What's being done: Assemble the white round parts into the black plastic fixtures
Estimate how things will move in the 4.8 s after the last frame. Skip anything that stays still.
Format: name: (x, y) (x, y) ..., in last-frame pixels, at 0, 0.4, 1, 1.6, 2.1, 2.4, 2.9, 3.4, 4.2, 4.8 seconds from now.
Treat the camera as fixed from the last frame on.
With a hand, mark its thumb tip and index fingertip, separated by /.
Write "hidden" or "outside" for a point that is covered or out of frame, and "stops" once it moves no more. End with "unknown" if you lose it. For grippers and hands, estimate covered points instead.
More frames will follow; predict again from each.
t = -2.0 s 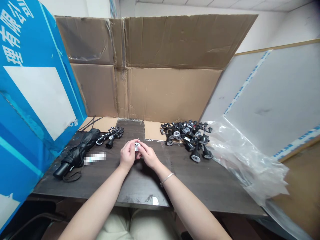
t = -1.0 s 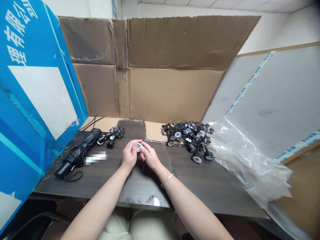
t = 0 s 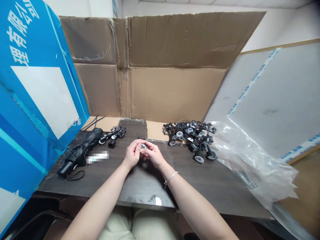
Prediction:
black plastic fixture with white round insert: (143, 147) (143, 146) (143, 147) (141, 148) (141, 148) (140, 146) (141, 146) (143, 145) (157, 135) (194, 124)
left hand: (140, 144)/(146, 143) (139, 143)/(144, 141) (141, 144)/(142, 139) (138, 145)/(142, 141) (138, 145)/(143, 143) (137, 144)/(143, 143) (136, 148)/(141, 136) (132, 142)/(138, 137) (133, 138)/(140, 144) (136, 139)/(142, 146)
right hand: (141, 150)/(139, 144) (140, 149)/(139, 142) (145, 143)/(140, 142) (142, 145)/(137, 144) (143, 145)/(139, 146) (142, 145)/(137, 144) (145, 142)/(138, 142) (140, 146)/(140, 140) (151, 138)/(155, 135) (192, 129)/(192, 125)

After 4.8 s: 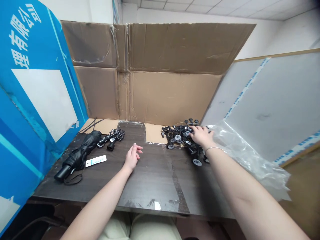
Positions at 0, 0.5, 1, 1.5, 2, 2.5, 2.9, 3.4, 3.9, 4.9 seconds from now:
black plastic fixture with white round insert: (178, 137) (174, 135) (179, 128) (147, 143) (145, 147) (145, 149) (144, 150) (145, 151) (146, 151) (145, 146)
left hand: (135, 143)/(141, 149) (142, 147)/(142, 153) (143, 148)/(143, 154) (146, 151)/(141, 143) (147, 153)/(145, 145) (145, 150)/(144, 144) (144, 150)/(143, 144) (142, 149)/(143, 145) (143, 150)/(145, 145) (142, 148)/(141, 143)
right hand: (190, 132)/(189, 128) (175, 140)/(170, 132) (178, 127)/(179, 124) (151, 141)/(150, 139) (147, 149)/(146, 143) (148, 147)/(144, 144) (147, 147)/(143, 143) (147, 148)/(143, 144) (147, 149)/(143, 145) (146, 150)/(144, 142)

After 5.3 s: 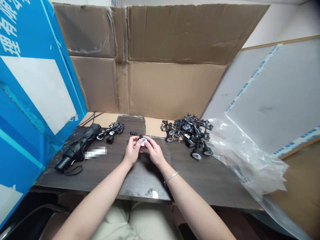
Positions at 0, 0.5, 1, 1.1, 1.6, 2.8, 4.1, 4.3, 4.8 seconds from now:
right hand: (146, 142)/(142, 137) (143, 145)/(142, 137) (142, 147)/(142, 137) (142, 147)/(142, 138) (143, 147)/(143, 138) (144, 145)/(143, 137) stops

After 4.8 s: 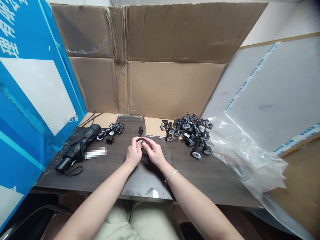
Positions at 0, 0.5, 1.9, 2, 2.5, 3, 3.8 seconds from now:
left hand: (139, 142)/(141, 139) (142, 142)/(143, 136) (146, 150)/(149, 143) (146, 150)/(149, 143) (146, 151)/(149, 146) (146, 150)/(148, 143) (147, 152)/(148, 141)
right hand: (143, 144)/(140, 138) (141, 148)/(142, 137) (139, 155)/(140, 146) (139, 155)/(140, 146) (139, 153)/(139, 146) (140, 151)/(140, 143) (141, 148)/(143, 143)

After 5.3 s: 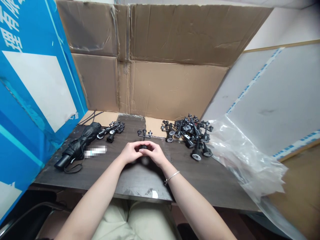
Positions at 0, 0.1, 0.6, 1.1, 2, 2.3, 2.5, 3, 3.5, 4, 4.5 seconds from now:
black plastic fixture with white round insert: (144, 145) (144, 145) (144, 145) (144, 146) (144, 146) (144, 145) (144, 144) (145, 141) (155, 136) (147, 142) (146, 143)
left hand: (144, 153)/(149, 144) (145, 153)/(149, 143) (147, 153)/(149, 142) (143, 157)/(149, 146) (144, 156)/(149, 149) (143, 154)/(149, 147) (144, 153)/(147, 140) (145, 153)/(143, 133) (144, 151)/(146, 139) (143, 146)/(145, 138) (147, 147)/(147, 140)
right hand: (140, 151)/(140, 145) (140, 150)/(141, 145) (142, 149)/(142, 143) (141, 153)/(143, 148) (141, 154)/(145, 149) (140, 151)/(143, 147) (141, 150)/(143, 141) (143, 146)/(146, 138) (152, 140)/(154, 132) (147, 142)/(147, 138) (147, 142)/(146, 139)

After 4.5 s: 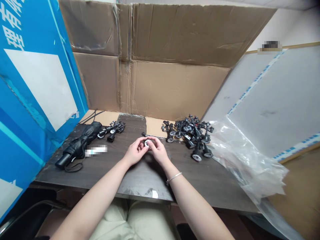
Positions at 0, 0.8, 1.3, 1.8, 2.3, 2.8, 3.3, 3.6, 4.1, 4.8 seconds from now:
left hand: (147, 147)/(147, 139) (142, 143)/(143, 138) (142, 143)/(145, 139) (142, 142)/(144, 140) (143, 143)/(145, 141) (144, 144)/(146, 142) (145, 143)/(145, 142) (142, 139)/(146, 138) (143, 140)/(147, 139) (146, 144)/(150, 142)
right hand: (147, 142)/(147, 139) (145, 145)/(143, 138) (146, 145)/(143, 138) (145, 146)/(143, 140) (145, 146)/(143, 140) (144, 147)/(143, 141) (144, 146)/(143, 141) (144, 146)/(144, 137) (144, 147)/(144, 139) (145, 149)/(144, 143)

